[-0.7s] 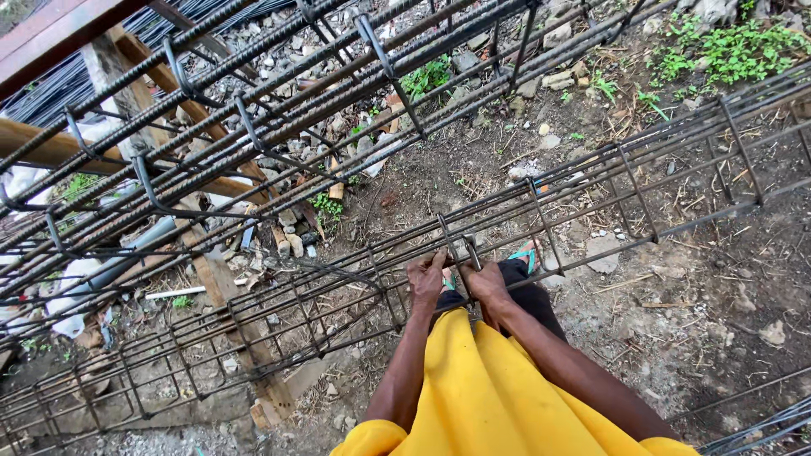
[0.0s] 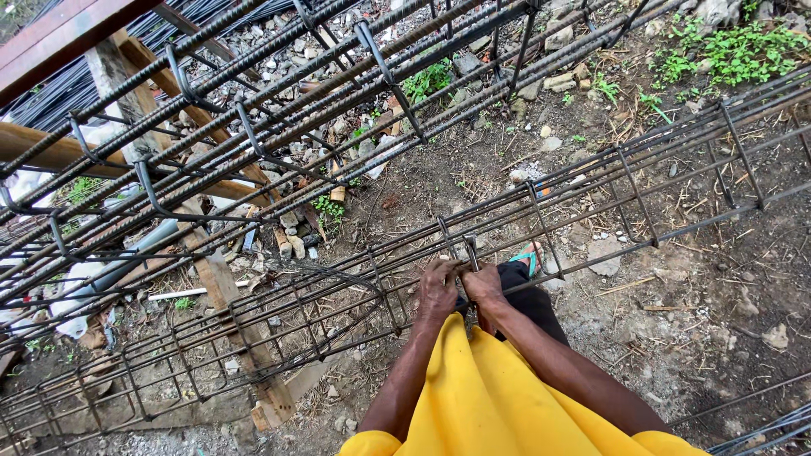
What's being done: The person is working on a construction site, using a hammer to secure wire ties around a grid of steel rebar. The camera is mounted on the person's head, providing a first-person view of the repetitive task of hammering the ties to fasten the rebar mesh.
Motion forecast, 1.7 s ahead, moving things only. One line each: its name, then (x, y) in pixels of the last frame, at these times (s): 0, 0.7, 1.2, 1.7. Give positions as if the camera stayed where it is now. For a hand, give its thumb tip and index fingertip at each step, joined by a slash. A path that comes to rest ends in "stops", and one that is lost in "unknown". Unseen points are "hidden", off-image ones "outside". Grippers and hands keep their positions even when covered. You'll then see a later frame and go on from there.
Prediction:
left hand: (453, 268)/(459, 264) (462, 260)/(456, 264) (460, 258)/(449, 261) (447, 252)/(445, 264)

